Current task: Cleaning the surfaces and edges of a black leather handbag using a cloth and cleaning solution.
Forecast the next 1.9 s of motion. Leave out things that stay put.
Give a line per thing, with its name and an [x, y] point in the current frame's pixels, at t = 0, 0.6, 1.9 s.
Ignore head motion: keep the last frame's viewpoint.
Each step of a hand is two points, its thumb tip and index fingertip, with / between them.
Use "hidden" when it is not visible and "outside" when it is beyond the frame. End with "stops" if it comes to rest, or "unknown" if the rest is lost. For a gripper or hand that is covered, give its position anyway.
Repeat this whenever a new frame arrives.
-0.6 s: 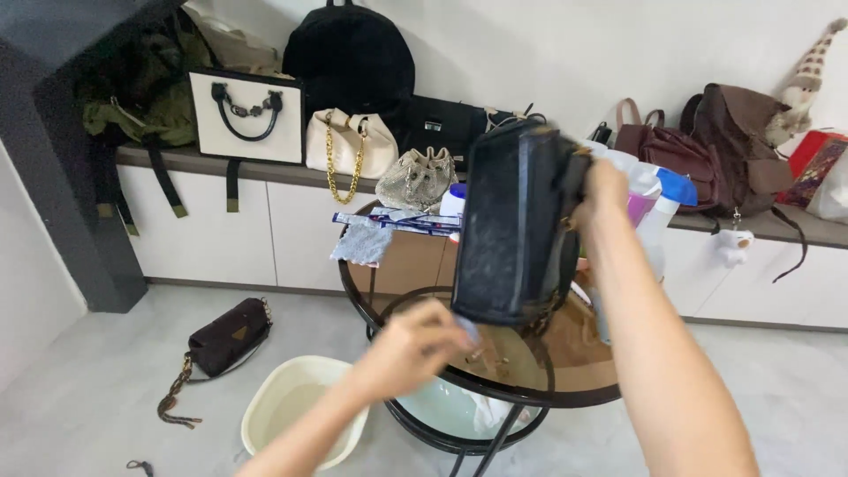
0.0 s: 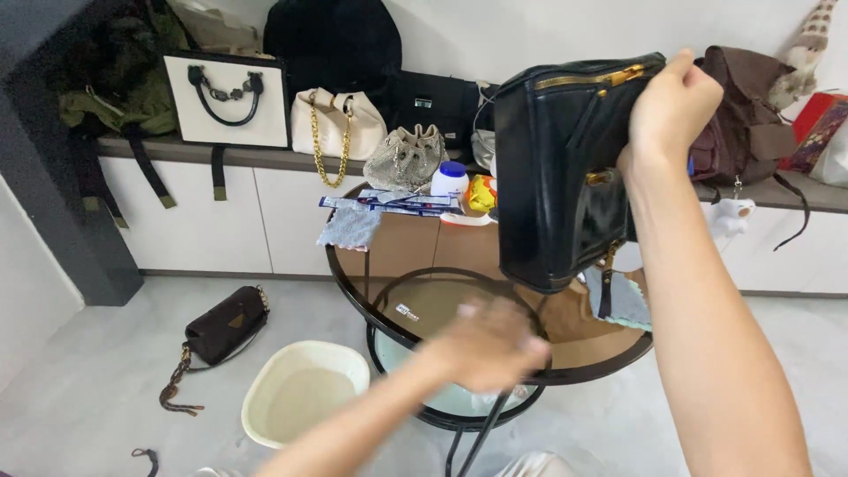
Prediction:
black leather handbag with gold zipper: [570, 170] [637, 181] [665, 241]
small pale lavender cloth: [436, 276] [431, 247] [430, 262]
left hand: [528, 351]/[513, 355] [429, 239]/[443, 230] [431, 281]/[433, 269]
right hand: [689, 53]/[657, 90] [699, 59]/[678, 115] [584, 168]/[597, 193]

